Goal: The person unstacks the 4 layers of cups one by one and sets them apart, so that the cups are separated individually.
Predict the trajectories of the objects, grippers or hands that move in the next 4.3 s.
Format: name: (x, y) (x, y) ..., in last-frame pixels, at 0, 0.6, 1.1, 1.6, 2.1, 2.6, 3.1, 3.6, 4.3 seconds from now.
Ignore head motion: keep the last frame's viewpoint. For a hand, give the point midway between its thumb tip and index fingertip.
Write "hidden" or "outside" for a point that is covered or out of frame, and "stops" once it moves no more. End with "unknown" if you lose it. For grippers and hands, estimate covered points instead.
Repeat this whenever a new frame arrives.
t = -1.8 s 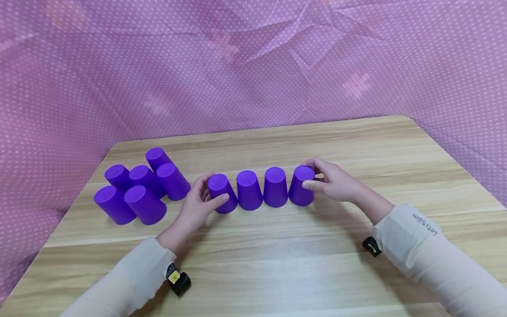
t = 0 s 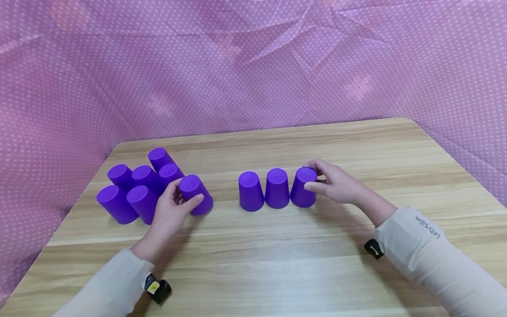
purple plastic cup: (196, 195) (186, 201) (179, 203) (173, 203) stops
purple plastic cup: (143, 203) (143, 203) (136, 207) (132, 208) (129, 209) (136, 213) stops
left hand: (192, 188) (181, 191) (173, 192) (167, 192) (164, 190) (164, 190) (162, 183) (162, 170) (202, 173)

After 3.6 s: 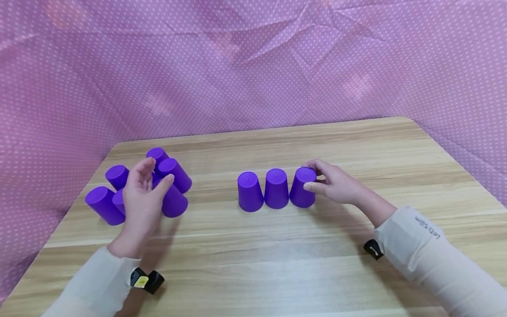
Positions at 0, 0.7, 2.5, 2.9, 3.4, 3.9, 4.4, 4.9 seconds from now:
purple plastic cup: (172, 200) (172, 200) (172, 200) (172, 200) (172, 200) (172, 200) (172, 200) (150, 190)
purple plastic cup: (250, 191) (250, 191) (250, 190) (246, 189) (236, 189) (219, 186) (205, 180) (194, 182)
left hand: (159, 168) (200, 171) (247, 178) (241, 177) (230, 175) (212, 172) (198, 168) (187, 169)

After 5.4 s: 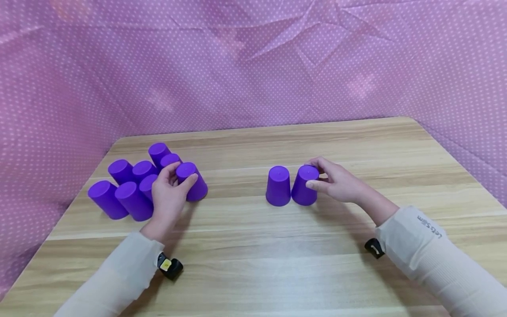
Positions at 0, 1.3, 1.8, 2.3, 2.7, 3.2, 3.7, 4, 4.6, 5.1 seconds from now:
purple plastic cup: (148, 187) (164, 189) stops
left hand: (185, 168) (186, 170) (185, 168) (184, 163) (192, 160) (221, 160) (248, 167) (260, 168) (274, 173) (276, 174)

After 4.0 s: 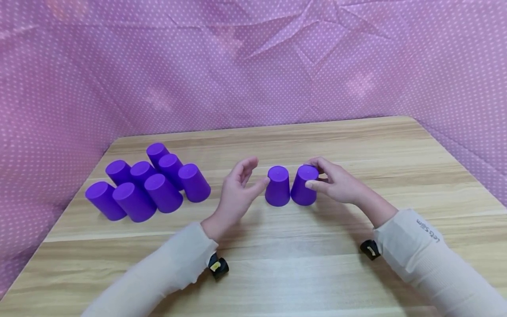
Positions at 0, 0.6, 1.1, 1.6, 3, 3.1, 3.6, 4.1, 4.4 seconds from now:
purple plastic cup: (277, 186) (278, 185) (279, 185) (279, 186) (267, 184) (264, 184) (240, 189) (212, 196) (197, 199)
left hand: (259, 168) (273, 173) (275, 173) (276, 174) (263, 170) (259, 169) (234, 174) (205, 182) (188, 186)

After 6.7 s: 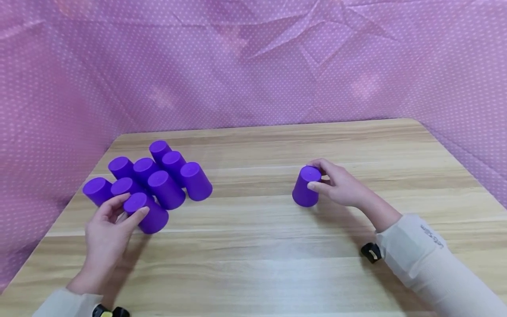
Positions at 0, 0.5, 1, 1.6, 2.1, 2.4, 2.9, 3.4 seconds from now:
purple plastic cup: (307, 186) (306, 187) (286, 186) (240, 190) (209, 194) (195, 197) (185, 202) hidden
right hand: (304, 177) (302, 178) (283, 177) (233, 180) (198, 185) (183, 188) (174, 192) unknown

